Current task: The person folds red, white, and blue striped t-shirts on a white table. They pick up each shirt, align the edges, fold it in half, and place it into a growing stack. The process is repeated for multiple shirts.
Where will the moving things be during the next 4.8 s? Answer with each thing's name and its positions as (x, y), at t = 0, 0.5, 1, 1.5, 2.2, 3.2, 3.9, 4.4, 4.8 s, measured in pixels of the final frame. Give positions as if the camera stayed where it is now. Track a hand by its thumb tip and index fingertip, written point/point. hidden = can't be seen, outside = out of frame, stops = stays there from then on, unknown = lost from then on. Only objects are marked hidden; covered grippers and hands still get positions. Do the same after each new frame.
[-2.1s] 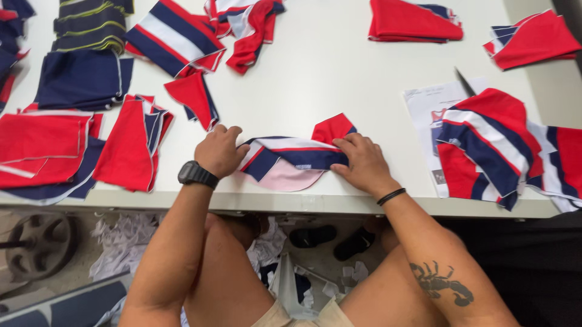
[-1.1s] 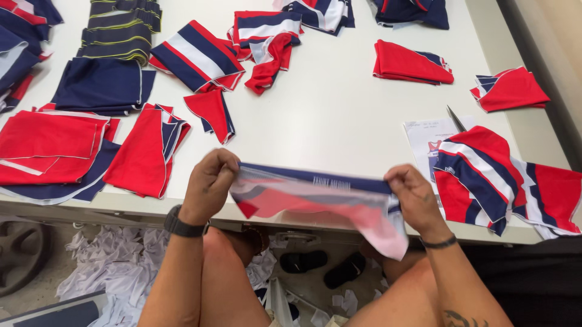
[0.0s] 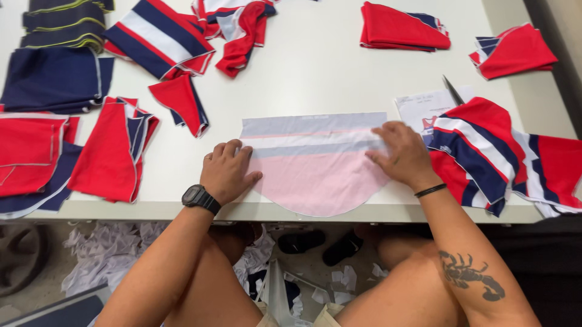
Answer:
red, white and navy striped sleeve piece: (314, 163) (306, 174) stops
red, white and navy striped sleeve piece: (240, 38) (240, 38) (260, 40) (286, 97) (256, 202) (296, 220) (298, 277) (298, 266) (311, 262)
left hand: (256, 174)/(246, 147) (231, 81)/(214, 70) (263, 75)/(258, 73) (255, 79)/(255, 69) (178, 147)/(188, 135) (278, 247)/(285, 195) (295, 288)/(303, 268) (288, 263)/(285, 259) (286, 250)/(289, 235)
right hand: (371, 152)/(378, 133) (369, 142)/(377, 128) (338, 135)/(340, 122) (322, 150)/(344, 124) (295, 238)/(281, 213) (288, 240)/(287, 193) (296, 295)/(299, 271) (316, 291)/(326, 272) (321, 253)/(317, 246)

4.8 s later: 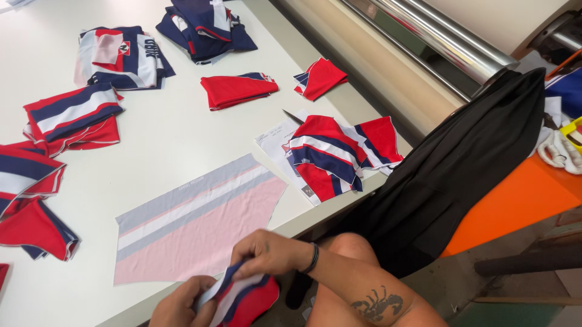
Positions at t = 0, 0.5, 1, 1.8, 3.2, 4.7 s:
red, white and navy striped sleeve piece: (241, 295) (225, 276) (240, 241) (216, 216) (221, 209) (214, 212)
left hand: (214, 298)/(212, 282) (196, 285)/(199, 273) (181, 282)/(179, 262) (121, 230)/(123, 224) (136, 201)/(131, 199) (118, 217)/(115, 214)
right hand: (239, 278)/(234, 275) (249, 235)/(260, 225) (305, 174)/(305, 166) (282, 147)/(286, 153) (266, 147)/(270, 146) (279, 152)/(277, 149)

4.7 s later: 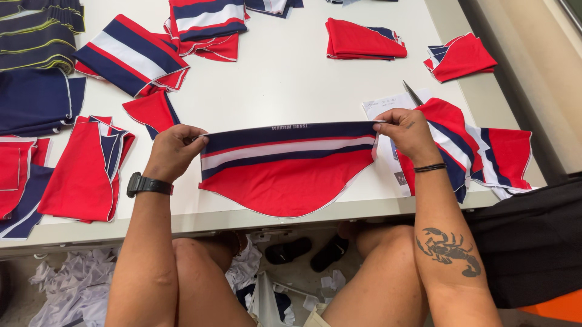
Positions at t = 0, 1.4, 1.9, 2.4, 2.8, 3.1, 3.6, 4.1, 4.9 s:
red, white and navy striped sleeve piece: hidden (294, 133) (295, 136) (296, 139) (297, 142) (294, 144) (290, 147) (287, 150) (285, 155)
red, white and navy striped sleeve piece: (289, 166) (300, 164) (287, 157) (285, 154) (295, 163) (302, 152) (291, 132) (288, 151) (284, 155)
left hand: (206, 140)/(204, 136) (216, 137)/(214, 138) (204, 130)/(199, 130) (192, 127)/(190, 120) (187, 145)/(182, 140) (184, 128)/(179, 127) (214, 100)/(208, 99) (210, 172)/(209, 169) (213, 152)/(204, 144)
right hand: (375, 128)/(374, 124) (385, 123)/(384, 117) (384, 121)/(387, 118) (389, 123)/(392, 119) (413, 134)/(413, 128) (418, 123)/(420, 118) (358, 93)/(359, 89) (368, 153)/(365, 146) (316, 304)/(297, 277)

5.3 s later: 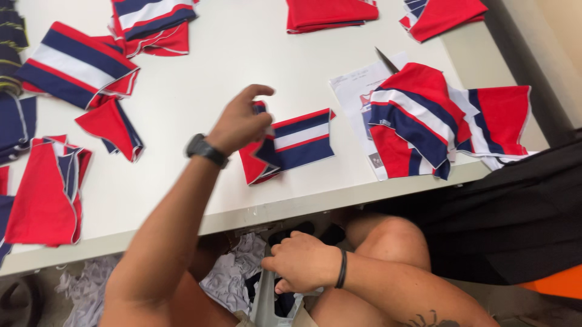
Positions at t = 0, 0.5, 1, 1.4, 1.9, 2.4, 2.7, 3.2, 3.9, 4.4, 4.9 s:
red, white and navy striped sleeve piece: (286, 144) (294, 143) (250, 152) (237, 183) (269, 227) (343, 175) (410, 178) (393, 178) (329, 189) (365, 153) (412, 80)
red, white and navy striped sleeve piece: (286, 144) (294, 143) (252, 151) (238, 182) (269, 227) (340, 175) (407, 178) (392, 178) (328, 189) (367, 156) hidden
red, white and navy striped sleeve piece: (414, 111) (414, 111) (414, 111) (414, 111) (414, 111) (414, 111) (423, 100) (420, 91) (258, 155) (262, 154) (262, 164)
red, white and navy striped sleeve piece: (398, 156) (398, 156) (398, 156) (398, 156) (398, 156) (398, 156) (398, 156) (414, 133) (284, 159) (296, 167) (301, 171)
left hand: (266, 121)/(269, 96) (265, 127)/(249, 126) (221, 147)/(209, 124) (229, 186)/(234, 140) (259, 182)/(260, 150) (318, 169)/(321, 149) (446, 149)/(458, 96) (417, 104)/(424, 80) (270, 191)/(254, 150) (274, 192)/(257, 149) (275, 197)/(260, 151)
right hand: (281, 294)/(275, 269) (281, 282)/(274, 258) (276, 174)/(274, 148) (254, 182)/(245, 162) (272, 219)/(260, 206) (352, 178)/(340, 156) (423, 172)/(409, 148) (405, 172)/(389, 149) (341, 184)/(332, 161) (375, 134)/(373, 117) unknown

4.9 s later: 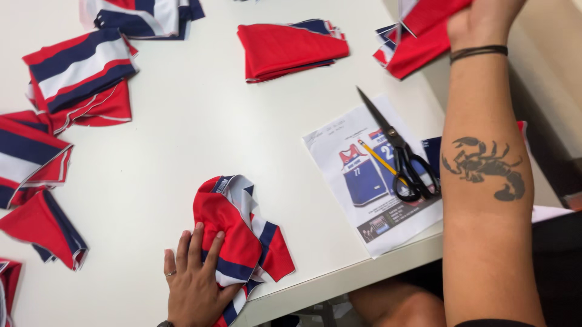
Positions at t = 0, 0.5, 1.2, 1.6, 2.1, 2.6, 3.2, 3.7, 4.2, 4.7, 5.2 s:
red, white and navy striped sleeve piece: (379, 158) (411, 81) stops
red, white and navy striped sleeve piece: (227, 236) (226, 221) (152, 248) (160, 245) (201, 231) (146, 272) (131, 268) (108, 296) outside outside (220, 280)
red, white and navy striped sleeve piece: (270, 247) (262, 239) (257, 221) (285, 235) stops
left hand: (244, 279)/(221, 230) (243, 268)/(219, 220) (93, 266)/(104, 244) (108, 279)/(123, 255) (98, 264)/(115, 254) (83, 301)/(97, 276) (34, 316)/outside outside/(160, 312) outside outside (168, 284)/(163, 283)

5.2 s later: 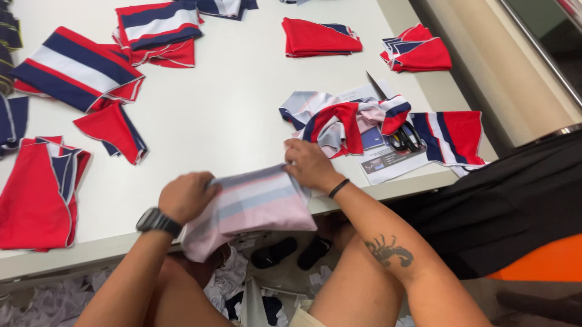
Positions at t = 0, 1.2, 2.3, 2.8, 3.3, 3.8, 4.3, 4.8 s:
red, white and navy striped sleeve piece: (250, 207) (239, 165) (240, 168) (241, 172) (236, 179) (241, 187) (240, 188) (241, 219)
left hand: (219, 187)/(211, 190) (185, 203)/(176, 199) (158, 181)/(149, 177) (159, 166)/(155, 164) (152, 159)/(150, 159) (166, 236)/(161, 235) (173, 235)/(168, 230) (130, 233)/(123, 228)
right hand: (286, 170)/(291, 164) (297, 164)/(295, 145) (320, 154)/(318, 140) (322, 116)/(323, 110) (293, 142)/(295, 139) (316, 179)/(309, 173) (314, 184)/(311, 179) (334, 162)/(333, 156)

